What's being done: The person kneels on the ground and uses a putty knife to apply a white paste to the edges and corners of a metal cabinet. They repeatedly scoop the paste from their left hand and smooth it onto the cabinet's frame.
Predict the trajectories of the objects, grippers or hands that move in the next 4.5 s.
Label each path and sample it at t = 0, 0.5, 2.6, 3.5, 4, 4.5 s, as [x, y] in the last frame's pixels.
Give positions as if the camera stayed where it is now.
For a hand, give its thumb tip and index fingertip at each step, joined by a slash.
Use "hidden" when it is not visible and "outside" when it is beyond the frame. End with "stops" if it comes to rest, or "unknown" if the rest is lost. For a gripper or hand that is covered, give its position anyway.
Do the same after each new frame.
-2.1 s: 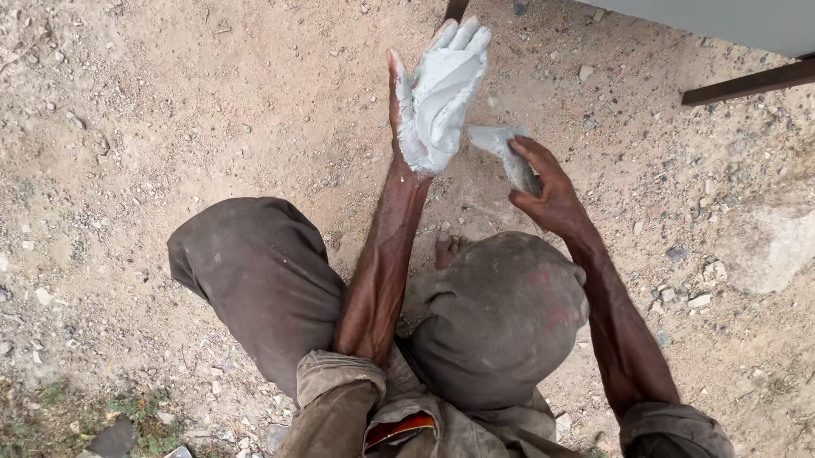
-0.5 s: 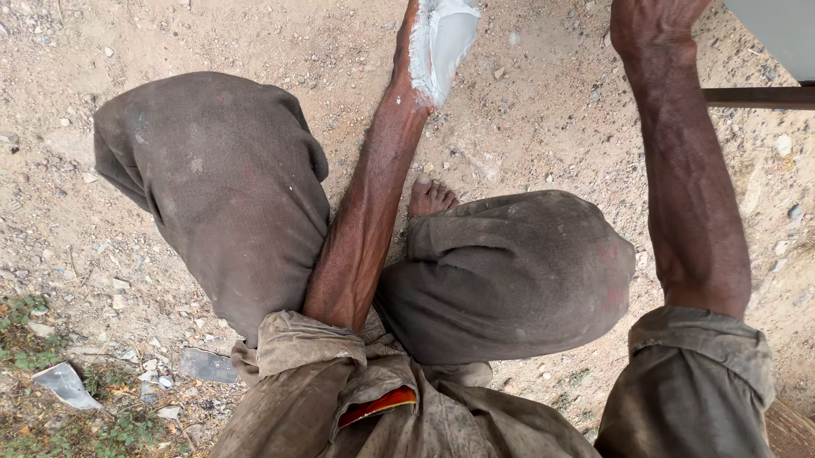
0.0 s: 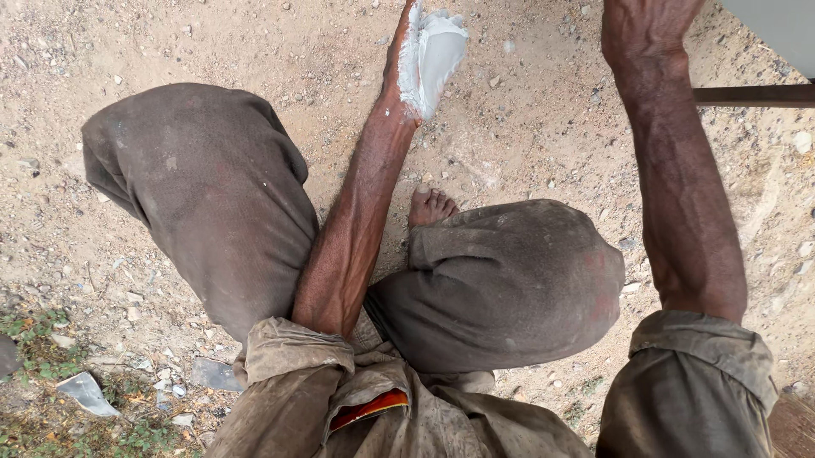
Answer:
T-shaped metal putty knife: hidden hidden hidden [569, 68] [577, 57] [585, 46]
left hand: outside outside [375, 11]/[422, 4] outside [371, 28]/[429, 21] [373, 13]/[424, 8]

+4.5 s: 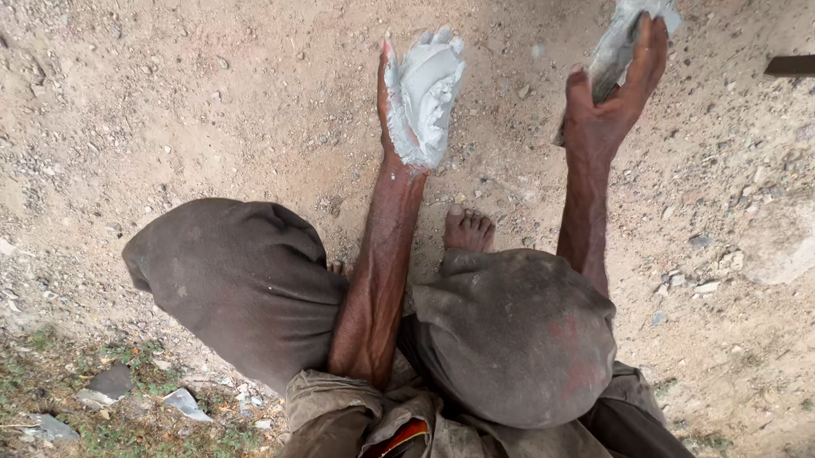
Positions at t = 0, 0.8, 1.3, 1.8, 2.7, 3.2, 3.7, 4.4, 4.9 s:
T-shaped metal putty knife: [620, 42] [537, 127] [551, 83] [566, 38] [614, 113] [630, 88] [646, 61] [567, 162] [766, 78]
left hand: [379, 48]/[433, 25] [372, 37]/[463, 7] [373, 72]/[437, 45] [370, 77]/[427, 52] [421, 25]/[513, 20] [429, 56]/[496, 56] [452, 46]/[513, 44] [531, 15]/[619, 19] [502, 25]/[560, 44]
right hand: [582, 66]/[665, 21] [525, 161]/[550, 102] unknown

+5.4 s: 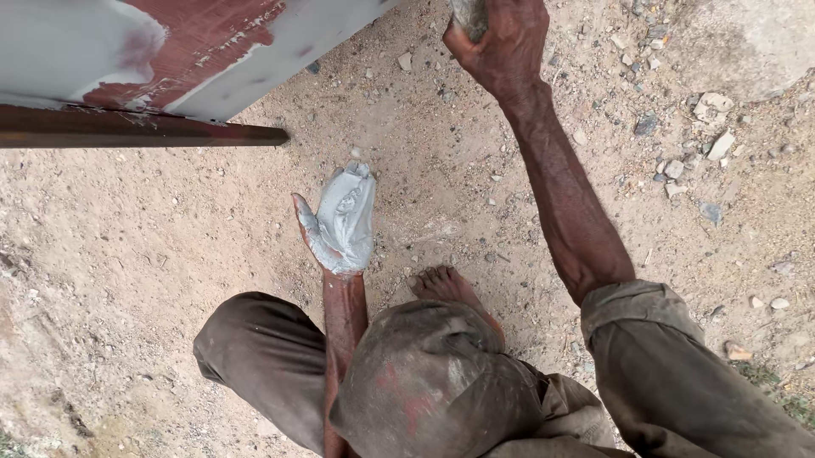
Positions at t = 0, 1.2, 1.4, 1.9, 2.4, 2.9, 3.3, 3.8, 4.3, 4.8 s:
T-shaped metal putty knife: [469, 13] [416, 180] [453, 157] [365, 146] [295, 136] [450, 39] [517, 64] [448, 179] [417, 189] [318, 182]
left hand: [289, 196]/[342, 162] [235, 221]/[286, 155] [269, 220]/[310, 162] [226, 288]/[256, 221] [242, 295]/[276, 236] [242, 281]/[281, 226] [265, 248]/[309, 196] [257, 240]/[288, 184] [252, 252]/[283, 193] [227, 272]/[241, 218]
right hand: [462, 27]/outside [447, 221]/[422, 164] [472, 192]/[426, 166] [376, 174]/[366, 138] [302, 160]/[296, 126] [444, 57]/[465, 8] [522, 94]/[508, 62] [477, 191]/[435, 187] [443, 188]/[411, 201] [320, 173]/[307, 177]

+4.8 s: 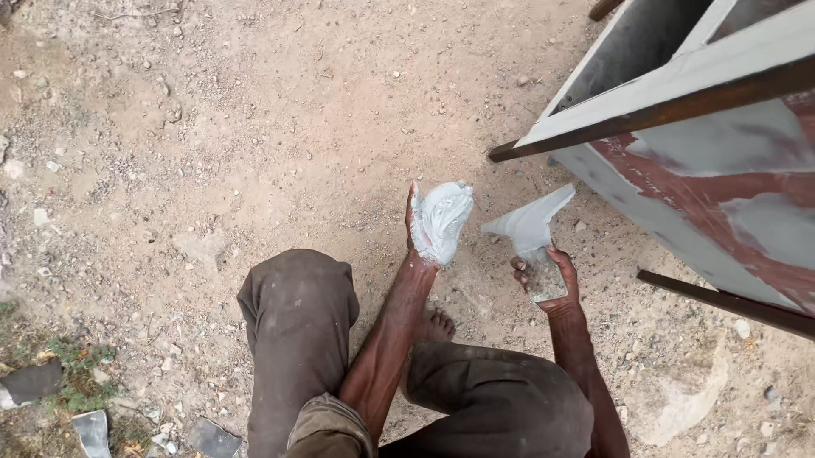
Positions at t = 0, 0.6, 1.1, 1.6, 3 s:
T-shaped metal putty knife: [531, 235] [680, 333] hidden hidden hidden
left hand: [406, 178]/[458, 174] outside/[603, 30] unknown
right hand: [549, 241]/[523, 221] [793, 424]/[663, 286] unknown

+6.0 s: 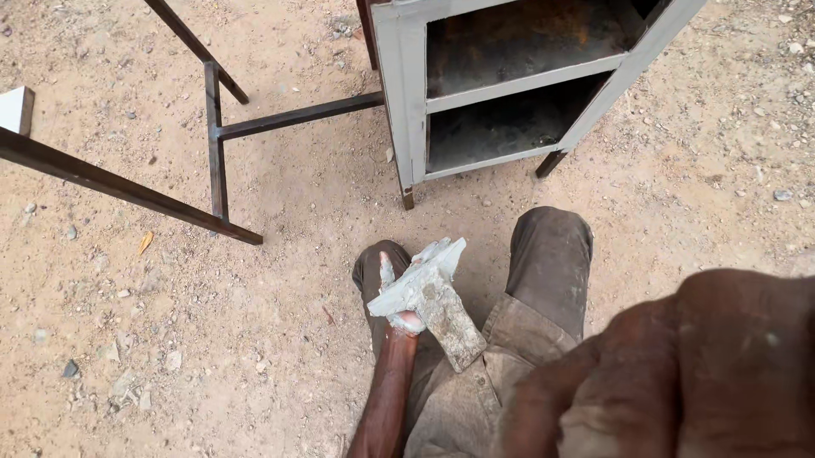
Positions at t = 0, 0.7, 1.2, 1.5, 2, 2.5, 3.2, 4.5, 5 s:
T-shaped metal putty knife: [430, 295] [436, 259] [475, 252] [453, 291] [488, 84] [467, 67] [451, 58] [510, 49] [471, 58]
left hand: [378, 256]/[434, 242] [386, 225]/[438, 214] [355, 203]/[392, 181] [393, 188]/[431, 182] [369, 237]/[410, 230] [360, 259]/[398, 247] [363, 262]/[401, 252] [381, 262]/[417, 257] [379, 264]/[416, 257]

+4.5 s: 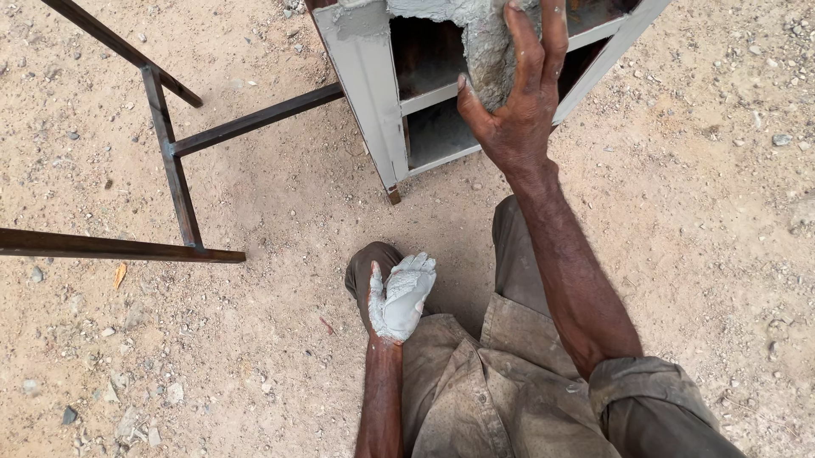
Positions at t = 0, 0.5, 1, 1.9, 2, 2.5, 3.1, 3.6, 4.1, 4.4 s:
T-shaped metal putty knife: [489, 25] [445, 43] [493, 102] [465, 260] [464, 281] [561, 29] [564, 17] [546, 17] [531, 11] [603, 37]
left hand: [373, 266]/[410, 255] [372, 268]/[409, 256] [345, 246]/[374, 218] [429, 177]/[430, 174] [409, 171]/[434, 168] [379, 232]/[414, 225] [386, 248]/[422, 241] [387, 249]/[422, 242] stops
right hand: [466, 83]/[510, 25] [434, 105]/[468, 54] [472, 179]/[519, 113] [490, 308]/[473, 251] [487, 320]/[463, 273] [542, 92]/[594, 30] [545, 85]/[594, 21] [526, 77]/[572, 14] [515, 73]/[560, 14] [561, 82]/[624, 41]

